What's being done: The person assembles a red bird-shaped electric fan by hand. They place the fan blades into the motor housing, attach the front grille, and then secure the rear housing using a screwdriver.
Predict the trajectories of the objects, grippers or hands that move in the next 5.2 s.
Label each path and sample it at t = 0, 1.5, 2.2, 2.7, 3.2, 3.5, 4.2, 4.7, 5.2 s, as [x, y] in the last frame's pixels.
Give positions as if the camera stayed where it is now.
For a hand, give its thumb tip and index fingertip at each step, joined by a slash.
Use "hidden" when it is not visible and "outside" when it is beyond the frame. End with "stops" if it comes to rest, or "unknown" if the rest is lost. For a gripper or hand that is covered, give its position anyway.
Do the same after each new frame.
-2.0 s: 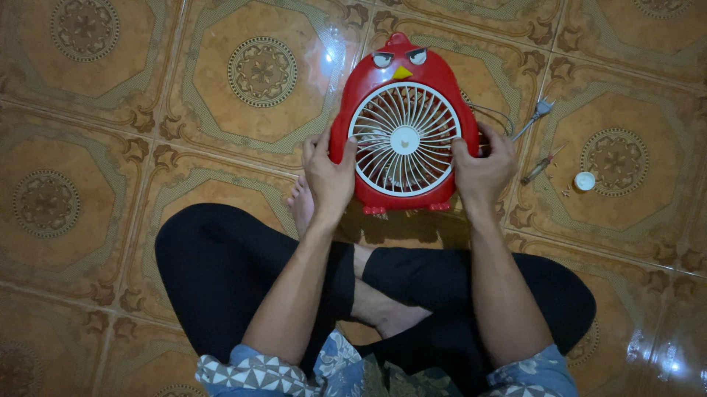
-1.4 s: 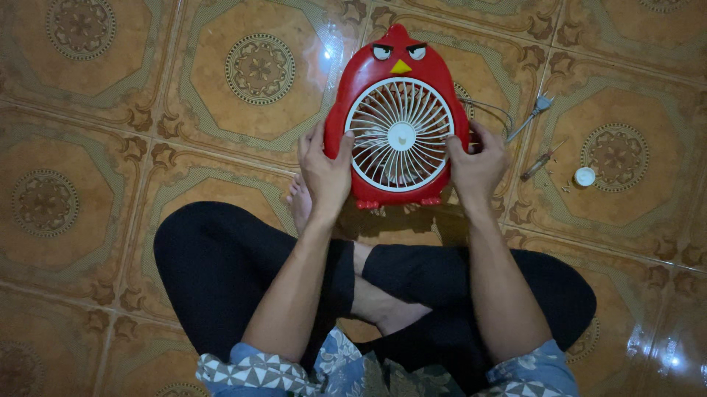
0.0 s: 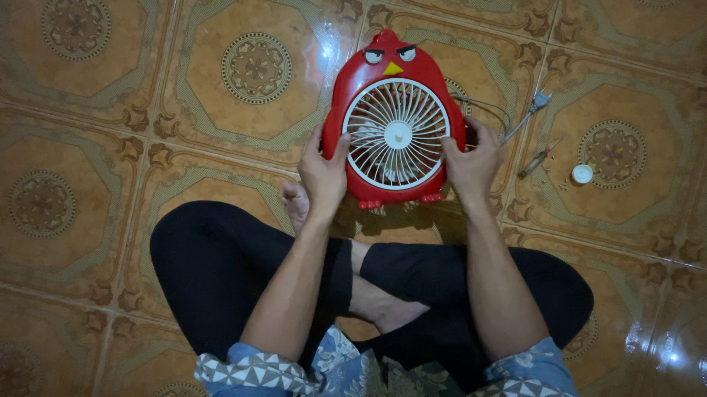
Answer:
red bird-shaped electric fan: [395, 124] [395, 122] [394, 135] [389, 147] [388, 167] [394, 174] [393, 173] [394, 162] [380, 141]
left hand: [348, 134]/[326, 121] [335, 132]/[323, 126] [337, 138]/[325, 125] [358, 147]/[321, 129] [345, 148]/[325, 142] [352, 131]/[334, 129] [372, 111]/[362, 102] [373, 106]/[356, 85] [346, 136]/[337, 113]
right hand: [451, 139]/[467, 119] [450, 136]/[465, 115] [460, 137]/[467, 130] [439, 143]/[448, 141] [441, 146]/[450, 161] [433, 135]/[438, 129] [430, 122]/[433, 125] [433, 132]/[445, 108] [440, 132]/[438, 138]

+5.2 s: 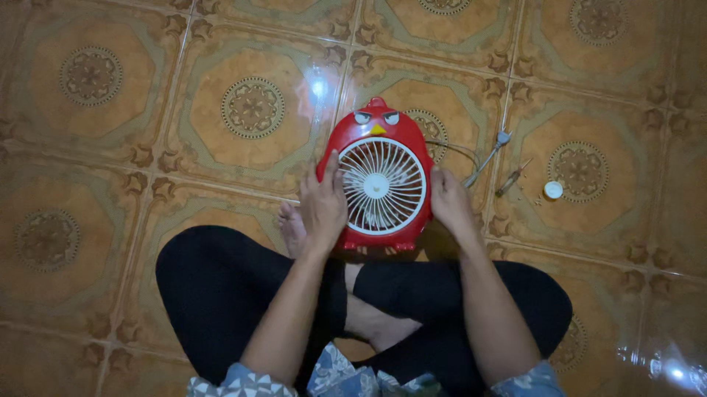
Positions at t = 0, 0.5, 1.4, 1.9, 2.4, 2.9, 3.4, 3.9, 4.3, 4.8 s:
red bird-shaped electric fan: [376, 176] [377, 164] [388, 149] [399, 154] [398, 159] [386, 157] [364, 153] [369, 148] [368, 154] [369, 158]
left hand: [341, 172]/[333, 149] [337, 155]/[334, 134] [331, 145]/[324, 133] [378, 169]/[345, 144] [414, 189]/[376, 148] [384, 179]/[357, 146] [327, 165]/[325, 146] [332, 171]/[329, 156] [346, 189]/[336, 187] [304, 150]/[301, 143]
right hand: [435, 169]/[434, 173] [437, 158]/[432, 171] [442, 164]/[443, 168] [422, 184]/[451, 174] [414, 196]/[441, 180] [379, 212]/[389, 188] [390, 194]/[400, 169] [392, 185]/[396, 159] [395, 186]/[403, 162] [391, 189]/[400, 153]

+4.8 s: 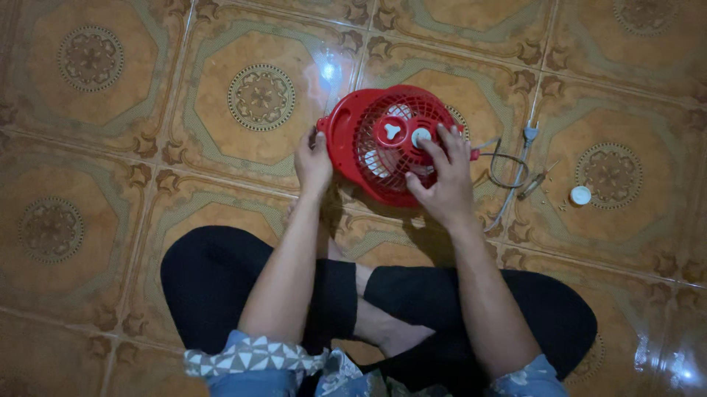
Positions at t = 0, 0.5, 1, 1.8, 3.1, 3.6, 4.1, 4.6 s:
red bird-shaped electric fan: [391, 143] [393, 149] [399, 160] [399, 158] [400, 168] stops
left hand: [320, 134]/[316, 128] [318, 138]/[320, 142] [338, 151]/[320, 141] [337, 141]/[323, 123] [368, 121]/[358, 109] [518, 184]/[523, 153] [551, 215]/[561, 207] [562, 213]/[566, 210]
right hand: [410, 177]/[423, 140] [414, 177]/[424, 147] [405, 177]/[415, 161] [482, 161]/[479, 158] [469, 161]/[467, 154] [520, 177]/[538, 162] [580, 223]/[587, 215] [586, 219]/[589, 214]

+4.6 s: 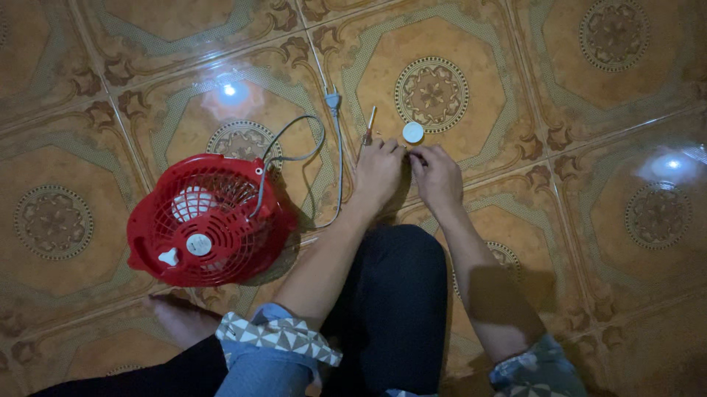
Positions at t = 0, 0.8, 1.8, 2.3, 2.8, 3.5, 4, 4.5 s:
red bird-shaped electric fan: [208, 221] [208, 221] [208, 221] [208, 221] [208, 221] [271, 214] [259, 212] [253, 216]
small screwdriver: [368, 130] [368, 130] [374, 121] [296, 187] [206, 232] [134, 261] [147, 246] [140, 252]
tiny metal screw: [408, 153] [356, 149] [335, 179] [273, 204] [207, 250] hidden hidden hidden
left hand: [399, 160]/[400, 154] [355, 153]/[353, 146] [332, 182]/[328, 178] [259, 218]/[266, 211] [200, 258]/[200, 251] [208, 254]/[201, 243] [192, 244]/[185, 233] [183, 249]/[179, 237]
right hand: [411, 156]/[413, 150] [363, 147]/[363, 145] [368, 135]/[373, 127] [284, 201]/[283, 195] [210, 252]/[212, 246] [140, 276]/[143, 259] [161, 257]/[158, 247] [152, 262]/[148, 251]

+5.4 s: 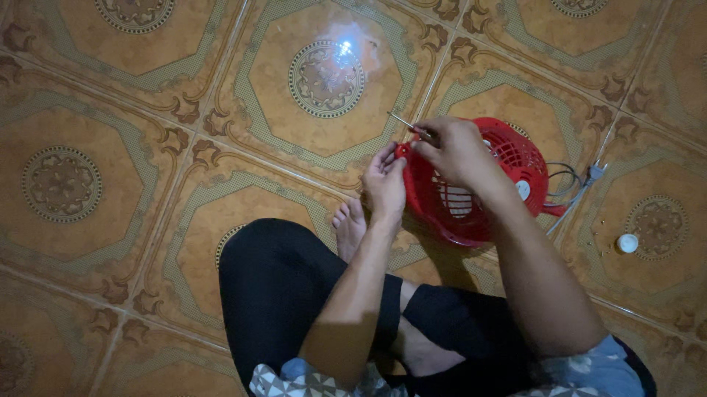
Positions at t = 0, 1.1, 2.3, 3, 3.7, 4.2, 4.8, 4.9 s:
small screwdriver: [415, 129] [438, 158] [433, 154] [424, 151] hidden hidden hidden hidden
right hand: [415, 145]/[416, 126] [437, 163]/[432, 152] [440, 157]/[441, 159] [438, 153]/[448, 159] [440, 153]/[446, 154] [439, 155]/[446, 156] [436, 156]/[433, 144] [433, 158]/[430, 146]

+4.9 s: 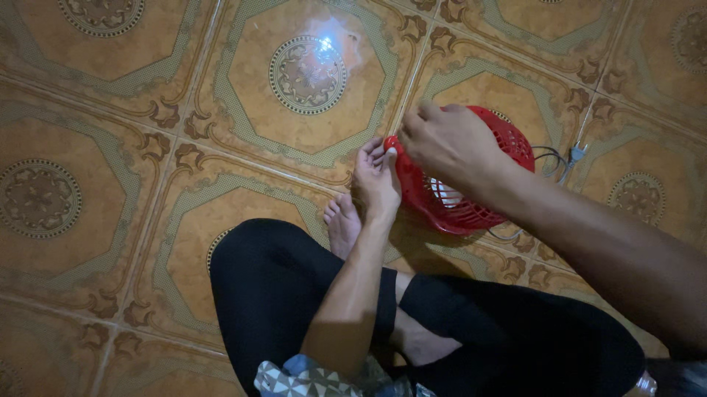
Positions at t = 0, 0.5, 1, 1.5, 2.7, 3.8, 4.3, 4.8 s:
left hand: [391, 149]/[380, 139] [390, 149]/[379, 140] [391, 149]/[380, 139] [391, 150]/[379, 140] [385, 149]/[372, 141] [384, 148]/[372, 150] stops
right hand: [423, 148]/[419, 135] [426, 154]/[420, 137] [427, 149]/[433, 148] [420, 146]/[428, 151] [422, 152]/[425, 143] [425, 154]/[434, 156] [417, 159]/[420, 149] [413, 146]/[424, 150]

